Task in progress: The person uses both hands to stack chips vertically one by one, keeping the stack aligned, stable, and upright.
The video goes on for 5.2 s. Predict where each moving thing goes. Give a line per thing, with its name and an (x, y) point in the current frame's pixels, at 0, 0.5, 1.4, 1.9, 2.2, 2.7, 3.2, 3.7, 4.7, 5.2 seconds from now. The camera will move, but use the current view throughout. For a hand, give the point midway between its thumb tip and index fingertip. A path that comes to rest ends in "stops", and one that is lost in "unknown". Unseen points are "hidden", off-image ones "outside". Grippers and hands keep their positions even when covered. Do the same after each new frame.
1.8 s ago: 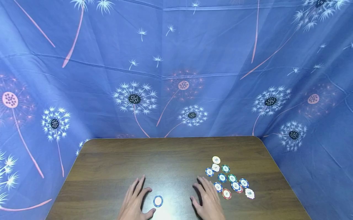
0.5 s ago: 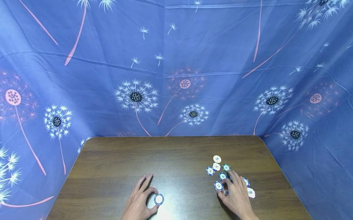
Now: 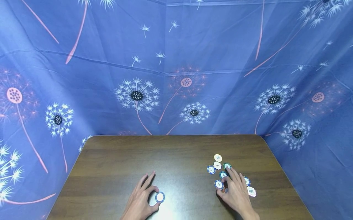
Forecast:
blue poker chip: (219, 185) (219, 184) (208, 186) (197, 188) (192, 189) (183, 190) (174, 192) (166, 193) (162, 193) (161, 195)
right hand: (224, 189) (224, 189) (214, 190) (203, 191) (197, 193) (187, 194) (177, 197) (169, 197) (171, 194) (169, 196)

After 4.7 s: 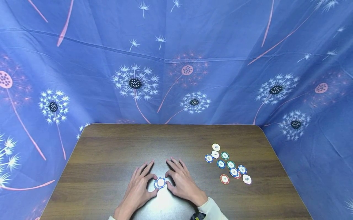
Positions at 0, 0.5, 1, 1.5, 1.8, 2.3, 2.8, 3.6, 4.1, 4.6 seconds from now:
right hand: (169, 182) (167, 185) (166, 185) (166, 184) (172, 181) (190, 179) (212, 179) (230, 181) stops

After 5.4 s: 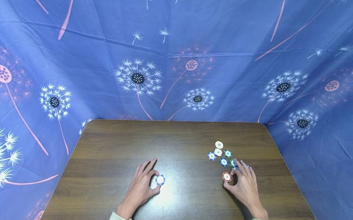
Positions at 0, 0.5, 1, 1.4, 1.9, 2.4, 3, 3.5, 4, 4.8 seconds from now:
blue poker chip: (160, 180) (161, 179) (161, 179) (161, 179) (161, 178) (163, 171) (165, 161) stops
red poker chip: (227, 177) (226, 176) (221, 175) (212, 173) (195, 170) (183, 167) (178, 160) (174, 158) (169, 158) (166, 158)
left hand: (161, 184) (161, 184) (161, 184) (161, 183) (161, 182) (163, 175) (166, 165) stops
right hand: (233, 182) (232, 181) (227, 180) (218, 176) (201, 174) (187, 170) (182, 163) (178, 161) (174, 161) (172, 159)

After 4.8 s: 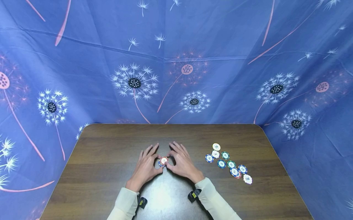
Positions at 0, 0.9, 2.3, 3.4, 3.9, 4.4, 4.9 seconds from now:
right hand: (170, 161) (171, 163) (180, 167) (237, 177) (255, 183) stops

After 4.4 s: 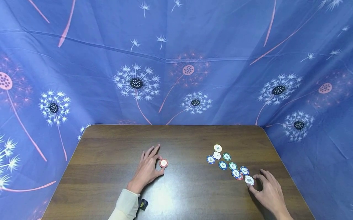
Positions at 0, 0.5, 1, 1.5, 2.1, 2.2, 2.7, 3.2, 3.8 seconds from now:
white poker chip: (249, 180) (249, 180) (249, 181) (250, 182) (241, 175) (236, 173) (208, 165) (187, 162) (172, 162)
right hand: (257, 185) (257, 185) (257, 186) (258, 187) (247, 178) (242, 177) (214, 168) (192, 166) (177, 165)

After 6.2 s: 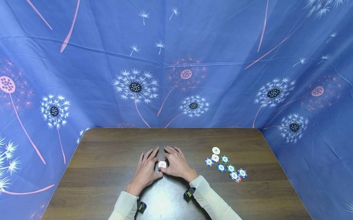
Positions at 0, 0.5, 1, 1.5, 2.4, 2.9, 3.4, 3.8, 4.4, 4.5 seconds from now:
blue poker chip: (209, 162) (209, 162) (209, 162) (209, 162) (209, 161) (209, 161) (208, 161) (205, 161) (192, 163) (189, 163)
right hand: (165, 166) (172, 165) (203, 168) (215, 165) (215, 165) (215, 165) (214, 165) (211, 165) (197, 165) (195, 166)

